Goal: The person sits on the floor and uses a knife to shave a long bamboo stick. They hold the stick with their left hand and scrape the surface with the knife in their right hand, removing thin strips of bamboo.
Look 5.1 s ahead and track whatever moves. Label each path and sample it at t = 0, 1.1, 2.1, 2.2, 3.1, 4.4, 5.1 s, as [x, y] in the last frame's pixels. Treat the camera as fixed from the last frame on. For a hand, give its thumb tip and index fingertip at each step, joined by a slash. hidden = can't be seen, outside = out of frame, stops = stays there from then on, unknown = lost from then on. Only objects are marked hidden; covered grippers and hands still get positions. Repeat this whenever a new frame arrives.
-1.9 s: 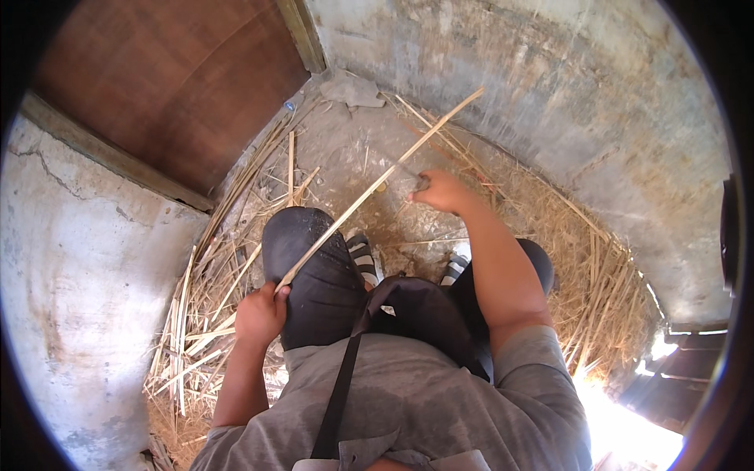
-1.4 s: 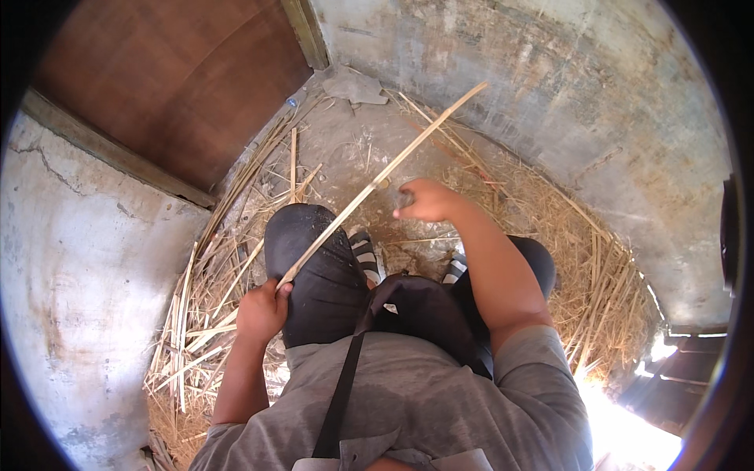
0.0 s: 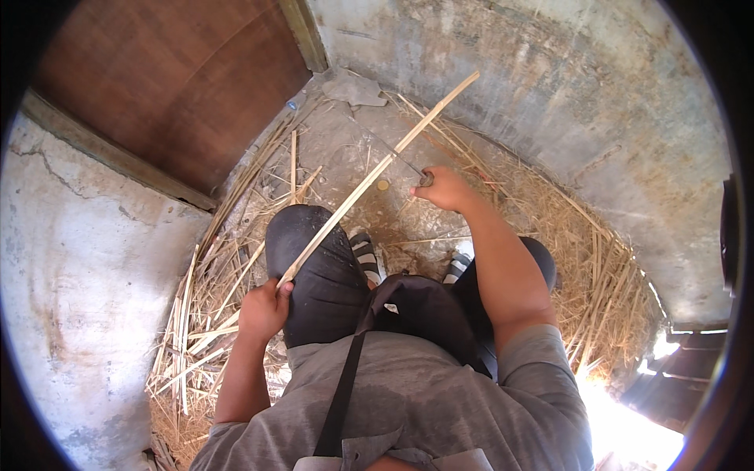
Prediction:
long-bladed metal knife: [391, 151] [364, 177] [380, 160] [356, 170] [385, 157] [353, 176] [418, 140]
right hand: [411, 194]/[422, 176] [394, 208]/[401, 191] [401, 196]/[411, 178] [392, 206]/[399, 189] [409, 192]/[418, 177] [402, 209]/[406, 190] [423, 182]/[436, 169]

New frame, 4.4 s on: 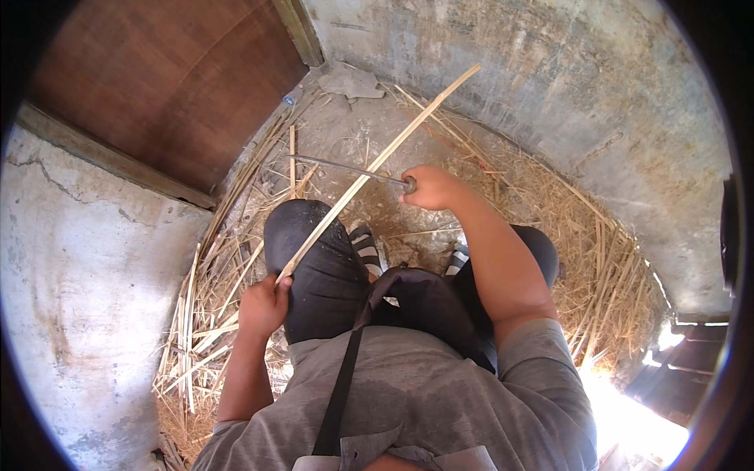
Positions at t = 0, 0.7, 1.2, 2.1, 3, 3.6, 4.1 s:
long-bladed metal knife: [351, 168] [416, 130] [354, 177] [392, 141] [329, 198] [360, 163] [392, 135]
right hand: [401, 200]/[405, 181] [423, 172]/[435, 160] [394, 202]/[397, 185] [418, 177]/[426, 159] [381, 220]/[383, 202] [396, 200]/[401, 180] [411, 176]/[424, 161]

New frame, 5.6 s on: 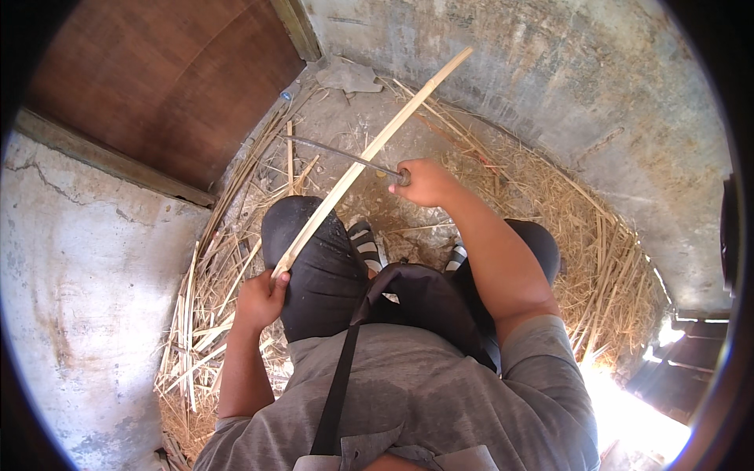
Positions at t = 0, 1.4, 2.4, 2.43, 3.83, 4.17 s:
long-bladed metal knife: [348, 155] [369, 143] [385, 131] [397, 125] [367, 142] [315, 214]
right hand: [392, 192]/[400, 176] [405, 185]/[410, 167] [410, 167]/[419, 157] [414, 166]/[424, 156] [406, 181]/[416, 169] [377, 213]/[380, 199]

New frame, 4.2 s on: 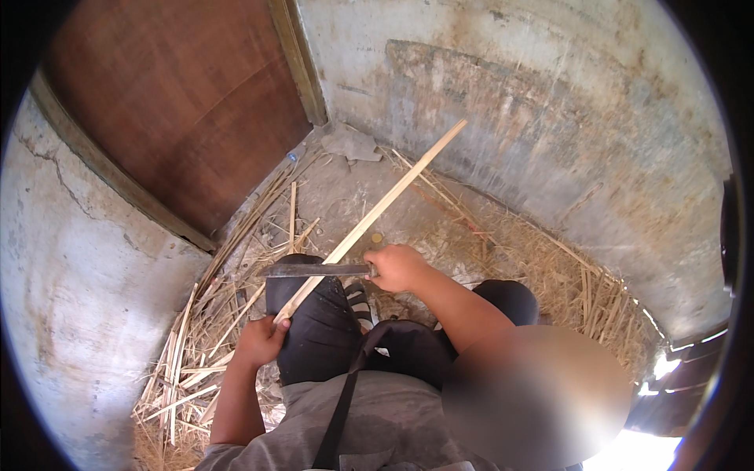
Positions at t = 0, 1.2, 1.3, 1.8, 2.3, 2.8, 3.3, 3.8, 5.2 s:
long-bladed metal knife: [318, 271] [350, 220] [329, 243] [374, 203] [357, 215] [325, 249] [364, 206] [371, 207] [357, 220]
right hand: [374, 274]/[377, 262] [387, 254]/[393, 241] [377, 266]/[381, 253] [399, 243]/[408, 231] [391, 247]/[400, 236] [375, 268]/[380, 256] [393, 248]/[401, 236] [399, 243]/[406, 233] [395, 250]/[403, 240]

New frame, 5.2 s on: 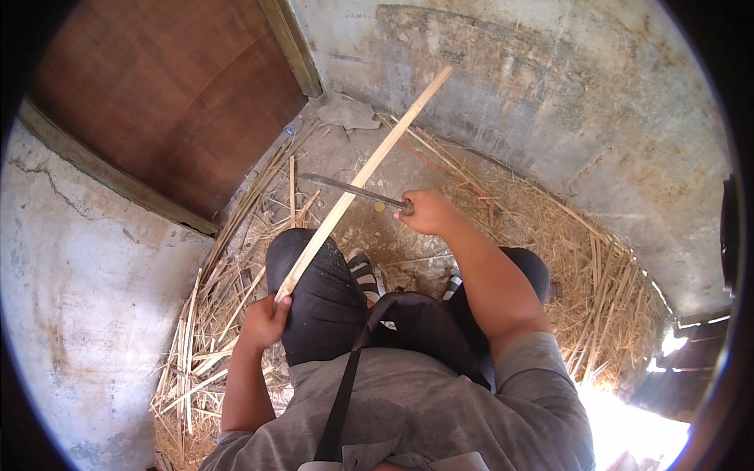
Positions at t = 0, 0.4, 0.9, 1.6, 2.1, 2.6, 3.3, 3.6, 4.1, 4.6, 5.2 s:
long-bladed metal knife: [355, 190] [324, 231] [338, 205] [349, 189] [368, 170] [326, 222] [326, 226] [355, 177] [368, 177] [321, 227] [329, 217]
right hand: [396, 219]/[404, 208] [377, 233]/[382, 221] [382, 231]/[387, 218] [389, 224]/[393, 209] [399, 212]/[408, 200] [379, 235]/[383, 221] [378, 236]/[382, 223] [390, 218]/[398, 208] [397, 214]/[405, 203] [375, 241]/[377, 226] [377, 239]/[379, 224]

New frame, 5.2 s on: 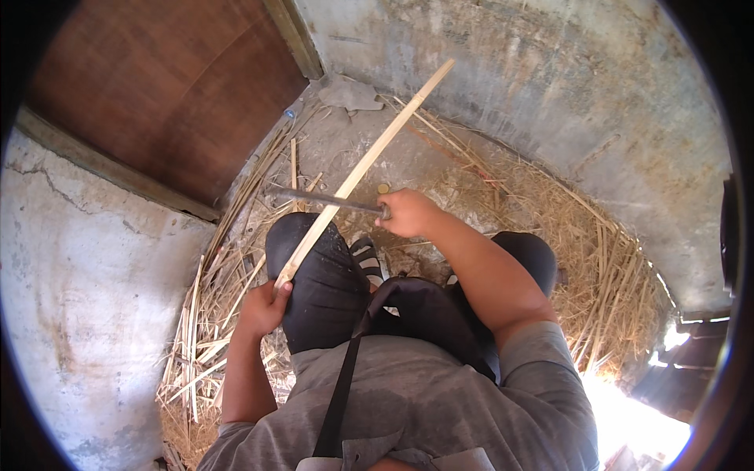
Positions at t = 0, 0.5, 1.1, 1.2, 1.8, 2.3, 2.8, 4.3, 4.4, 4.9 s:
long-bladed metal knife: [330, 200] [359, 161] [352, 168] [360, 158] [367, 159] [320, 212] [356, 163] [336, 198] [320, 219] [341, 192]
right hand: [380, 222]/[382, 207] [396, 200]/[403, 187] [392, 203]/[400, 190] [396, 200]/[404, 187] [398, 198]/[406, 184] [375, 230]/[378, 213] [394, 205]/[401, 190] [386, 220]/[390, 204] [378, 229]/[380, 213] [389, 217]/[392, 202]

